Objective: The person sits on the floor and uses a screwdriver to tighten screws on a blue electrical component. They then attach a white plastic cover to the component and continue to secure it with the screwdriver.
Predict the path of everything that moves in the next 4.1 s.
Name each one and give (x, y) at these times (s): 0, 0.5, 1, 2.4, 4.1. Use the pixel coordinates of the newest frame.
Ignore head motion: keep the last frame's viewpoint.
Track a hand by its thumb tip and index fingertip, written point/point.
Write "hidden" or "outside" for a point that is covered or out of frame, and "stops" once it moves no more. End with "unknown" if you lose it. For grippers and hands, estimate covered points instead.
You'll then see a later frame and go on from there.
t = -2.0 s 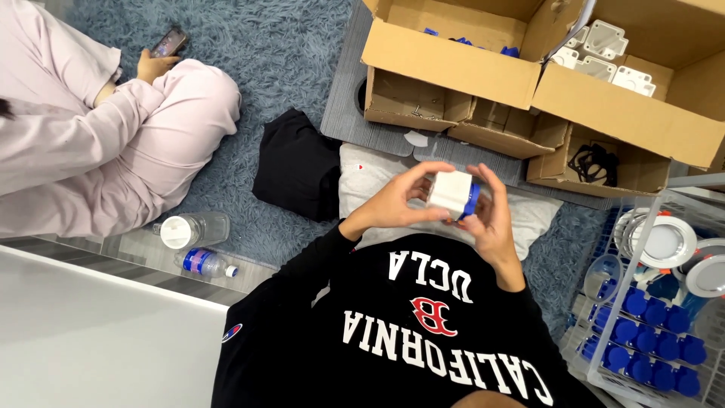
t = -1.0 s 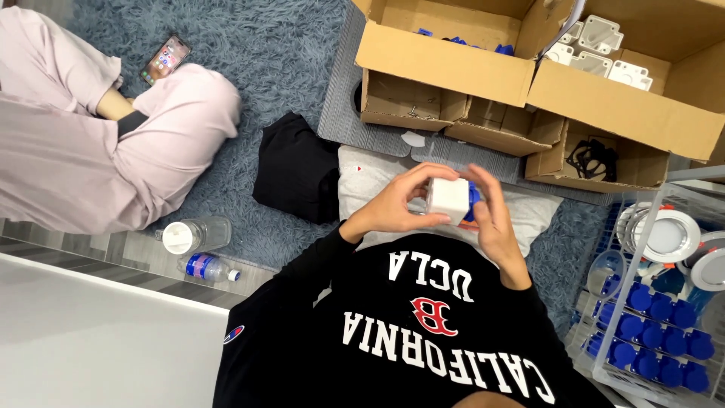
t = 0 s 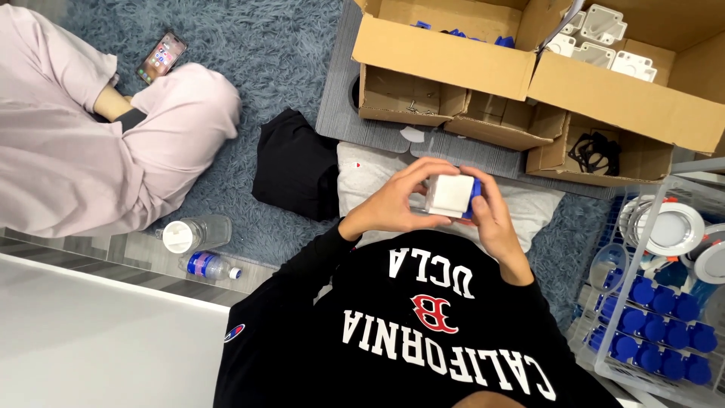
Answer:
left hand: (449, 223)/(457, 169) (445, 200)/(454, 168) (452, 223)/(456, 162) (440, 217)/(448, 171) (169, 162)/(192, 157)
right hand: (475, 194)/(467, 165) (445, 219)/(463, 179) (459, 202)/(470, 164) (472, 193)/(463, 162) unknown

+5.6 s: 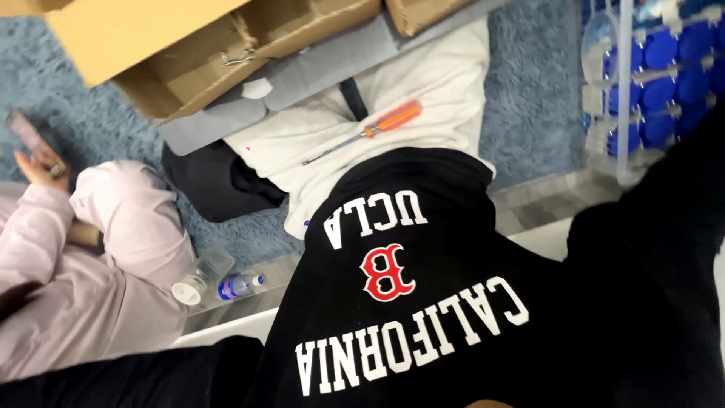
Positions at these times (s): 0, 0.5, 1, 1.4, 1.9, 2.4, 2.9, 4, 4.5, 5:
blue socket component with black core: hidden hidden hidden hidden hidden hidden (195, 23) (339, 32) (321, 27) (335, 33)
black rubber gasket: hidden hidden hidden hidden hidden hidden hidden (355, 26) (343, 40) (342, 31)
left hand: outside/(22, 111) (72, 205)/(51, 182) (152, 159)/(184, 134) (153, 165)/(162, 127) (154, 145)/(163, 112) outside (195, 62)/outside (375, 49)/(325, 41) (324, 51)/(323, 40) (327, 48)/(331, 45)

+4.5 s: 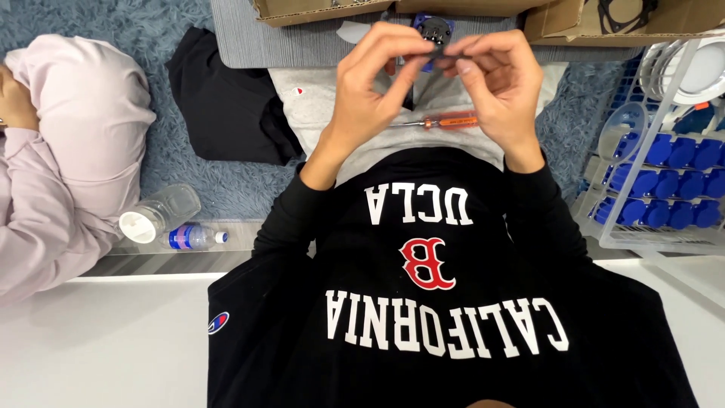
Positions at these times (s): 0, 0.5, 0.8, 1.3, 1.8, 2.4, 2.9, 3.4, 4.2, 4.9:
blue socket component with black core: (433, 34) (433, 44) (432, 44) (431, 46) (432, 50) (432, 50) (431, 49) (427, 51) (429, 35) (426, 21)
black rubber gasket: (442, 54) (436, 44) (434, 42) (432, 42) (433, 47) (432, 50) (430, 52) (425, 57) (427, 40) (426, 27)
left hand: (422, 57)/(431, 48) (417, 53)/(424, 53) (410, 49)/(419, 51) (410, 51)/(420, 53) (413, 47)/(422, 50) (408, 54)/(413, 63) (425, 82)/(412, 64) (433, 85)/(414, 28) (436, 68)/(419, 15) (434, 57)/(419, 3)
right hand: (458, 61)/(473, 50) (449, 59)/(448, 54) (446, 57)/(444, 53) (448, 54)/(447, 50) (450, 55)/(447, 51) (451, 62)/(446, 65) (452, 65)/(443, 68) (449, 66)/(440, 69) outside/(691, 11) unknown

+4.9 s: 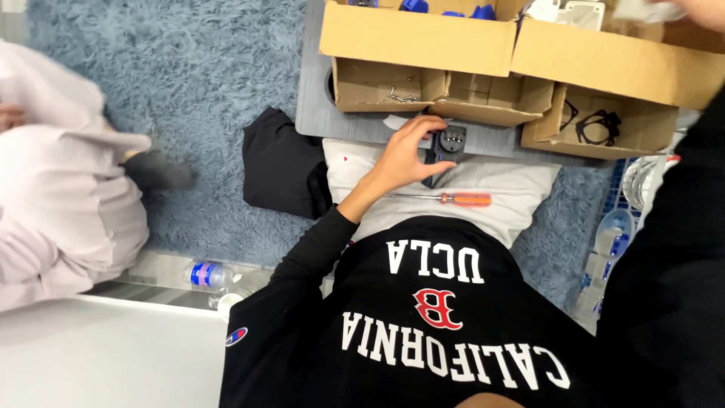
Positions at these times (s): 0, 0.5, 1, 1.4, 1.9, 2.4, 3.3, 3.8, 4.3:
blue socket component with black core: (451, 142) (430, 146) (419, 141) (442, 151) (445, 155) (419, 177) (408, 159) (401, 149) (411, 153)
black rubber gasket: (450, 145) (432, 148) (426, 145) hidden hidden hidden hidden hidden hidden
white plastic socket housing: hidden (614, 129) (475, 156) (467, 139) (458, 137) (429, 157) (422, 150) (418, 141) (424, 139)
small white threaded plug: hidden hidden hidden hidden hidden hidden hidden (489, 130) (450, 150)
left hand: (455, 166)/(446, 129) (432, 173)/(422, 117) (411, 162)/(412, 113) (455, 181)/(433, 131) (460, 183)/(437, 139) (443, 202)/(433, 136) (430, 169)/(423, 137) (424, 158)/(418, 125) (437, 163)/(425, 123)

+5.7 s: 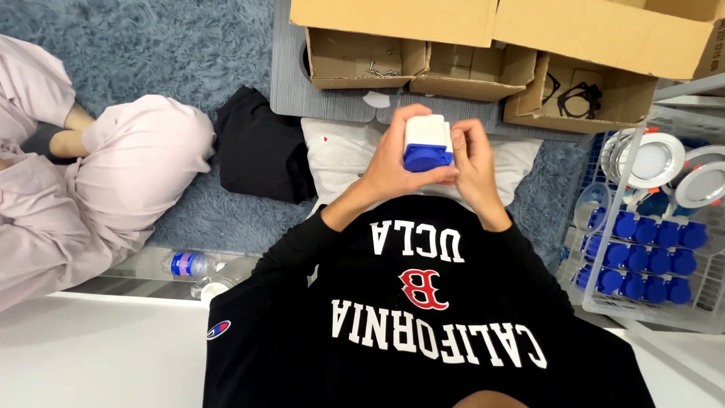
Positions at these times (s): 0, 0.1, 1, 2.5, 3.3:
blue socket component with black core: (427, 158) (430, 161) (418, 153) (431, 129) (420, 126)
orange-handled screwdriver: hidden hidden hidden (446, 91) (528, 70)
left hand: (454, 176)/(427, 111) (453, 178)/(428, 113) (438, 184)/(424, 120) (443, 152)/(420, 110) (362, 100)/(351, 75)
right hand: (459, 128)/(450, 132) (461, 129)/(447, 144) (437, 181)/(437, 176) (469, 103)/(487, 87) (635, 92)/(588, 70)

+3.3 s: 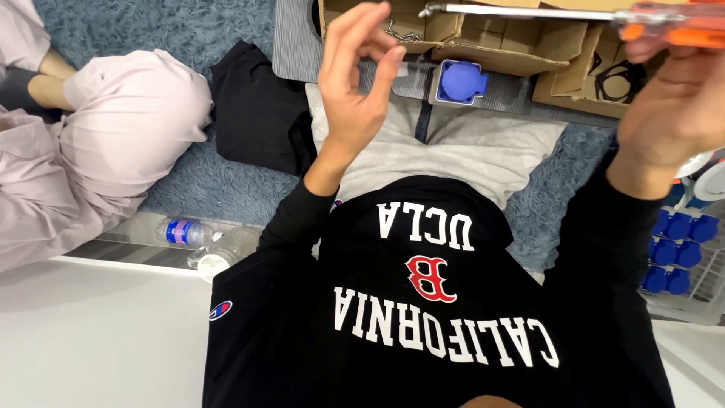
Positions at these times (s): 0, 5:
blue socket component with black core: (461, 82) (489, 113)
white plastic socket housing: (455, 92) (481, 122)
left hand: (395, 46)/(386, 12) (503, 136)/(491, 105)

